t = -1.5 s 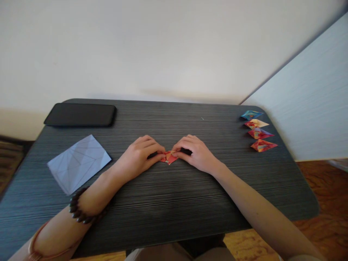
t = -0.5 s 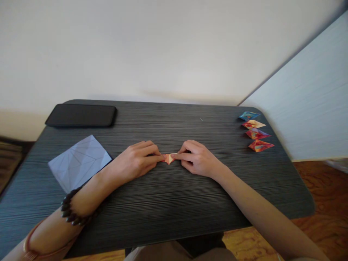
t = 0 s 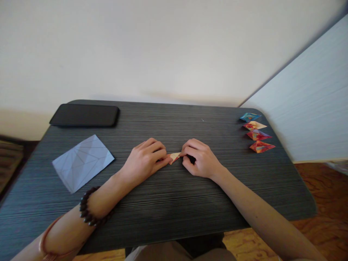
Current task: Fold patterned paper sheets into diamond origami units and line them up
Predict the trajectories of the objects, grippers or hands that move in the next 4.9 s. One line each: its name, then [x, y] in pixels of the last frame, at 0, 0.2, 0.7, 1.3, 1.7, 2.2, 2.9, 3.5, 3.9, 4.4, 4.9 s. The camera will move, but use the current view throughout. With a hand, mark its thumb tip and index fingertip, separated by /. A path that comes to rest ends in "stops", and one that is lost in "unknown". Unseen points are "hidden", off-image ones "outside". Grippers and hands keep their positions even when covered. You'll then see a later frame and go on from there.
red and yellow patterned origami paper: [172, 157] [171, 157] [171, 155] [171, 154] [171, 152] [171, 153] [171, 155] [171, 152] [171, 149] [171, 152] [171, 148]
left hand: [170, 159]/[165, 160] [171, 158]/[167, 155] [171, 157]/[170, 150] [168, 153]/[169, 154] [164, 150]/[167, 150] [165, 151]/[168, 151] [171, 155]/[170, 156] [165, 148]/[166, 149] [170, 152]/[168, 147] [167, 151]/[167, 158] [165, 144]/[168, 145]
right hand: [185, 156]/[181, 159] [177, 156]/[179, 152] [177, 154]/[178, 153] [178, 151]/[176, 153] [178, 151]/[174, 148] [179, 152]/[175, 154] [175, 156]/[173, 157] [177, 149]/[176, 155] [176, 150]/[175, 152] [179, 153]/[179, 164] [180, 150]/[182, 160]

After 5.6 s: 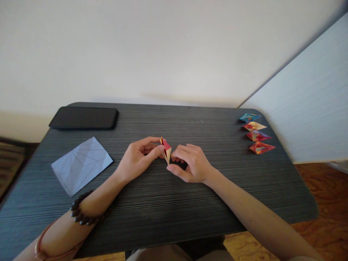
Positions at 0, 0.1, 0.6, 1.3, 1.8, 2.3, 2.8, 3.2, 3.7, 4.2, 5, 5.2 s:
left hand: [166, 147]/[166, 141] [166, 149]/[168, 142] [166, 151]/[168, 142] [163, 151]/[162, 147] [161, 153]/[164, 147] [164, 150]/[163, 149] [165, 151]/[165, 144] [164, 153]/[165, 140] [164, 152]/[165, 149] [165, 154]/[168, 144] [169, 151]/[169, 142] [169, 150]/[169, 140]
right hand: [167, 167]/[173, 163] [168, 163]/[174, 161] [173, 156]/[175, 159] [173, 155]/[174, 159] [174, 152]/[178, 158] [172, 153]/[176, 159] [172, 154]/[175, 158] [173, 154]/[175, 158] [171, 155]/[176, 159] [171, 154]/[177, 161] [174, 151]/[179, 157] [173, 153]/[178, 157]

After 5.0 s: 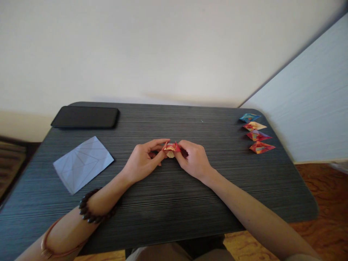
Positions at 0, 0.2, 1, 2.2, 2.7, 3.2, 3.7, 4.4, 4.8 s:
left hand: [169, 150]/[170, 141] [169, 150]/[170, 140] [170, 152]/[170, 139] [168, 149]/[169, 149] [170, 154]/[169, 153] [170, 149]/[170, 150] [173, 157]/[171, 147] [169, 151]/[169, 149] [164, 146]/[164, 146]
right hand: [174, 150]/[179, 156] [173, 152]/[179, 156] [177, 152]/[177, 155] [172, 154]/[172, 153] [175, 149]/[175, 158] [173, 150]/[173, 153] [176, 148]/[174, 150] [173, 152]/[171, 150] [174, 150]/[174, 149]

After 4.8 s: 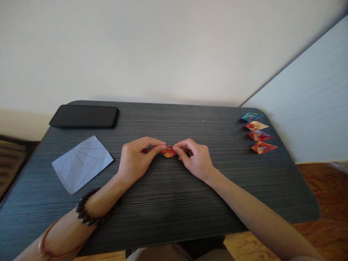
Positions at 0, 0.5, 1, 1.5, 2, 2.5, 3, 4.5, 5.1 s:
red and yellow patterned origami paper: [169, 152] [172, 148] [171, 143] [167, 146] [168, 147] [168, 148] [168, 149] stops
left hand: [165, 146]/[164, 145] [162, 148]/[163, 145] [157, 142]/[156, 140] [155, 144]/[162, 145] [162, 149]/[157, 148] [163, 154]/[167, 152] [163, 151]/[164, 146] [156, 148]/[157, 148] [155, 145]/[154, 144]
right hand: [175, 150]/[175, 149] [182, 144]/[183, 143] [186, 140]/[185, 141] [178, 152]/[172, 150] [177, 149]/[177, 150] [173, 155]/[172, 153] [175, 151]/[174, 151] stops

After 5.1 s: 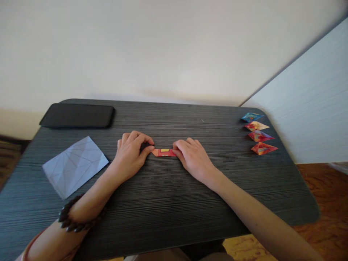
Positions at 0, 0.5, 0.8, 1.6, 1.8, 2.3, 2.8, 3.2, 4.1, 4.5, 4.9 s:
red and yellow patterned origami paper: [165, 152] [167, 153] [166, 152] [167, 153] [167, 152] [169, 151] [170, 151] [170, 151] [170, 153] [171, 149] [171, 156]
left hand: [152, 146]/[152, 144] [164, 152]/[160, 153] [164, 153]/[159, 154] [161, 154]/[159, 153] [160, 155]/[158, 153] [167, 153]/[161, 153] [166, 153]/[161, 152] [164, 151]/[165, 148] [167, 154]/[168, 154] [167, 153]/[166, 157] [170, 162]/[158, 172]
right hand: [174, 150]/[175, 153] [173, 150]/[174, 153] [170, 152]/[175, 152] [173, 151]/[180, 152] [177, 150]/[182, 152] [176, 148]/[183, 151] [183, 144]/[183, 142] [177, 149]/[179, 147] [172, 153]/[172, 155] [180, 146]/[178, 152] [179, 150]/[182, 164]

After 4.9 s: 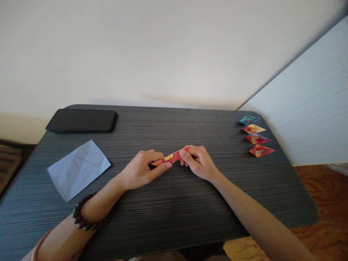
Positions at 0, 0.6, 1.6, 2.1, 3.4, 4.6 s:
left hand: [170, 164]/[158, 174] [171, 166]/[160, 178] [164, 159]/[156, 174] [168, 164]/[169, 161] [162, 149]/[163, 155] [166, 161]/[166, 154]
right hand: [179, 152]/[182, 166] [178, 156]/[185, 168] [186, 147]/[196, 160] [183, 152]/[193, 164] [182, 148]/[194, 161] [172, 164]/[176, 164]

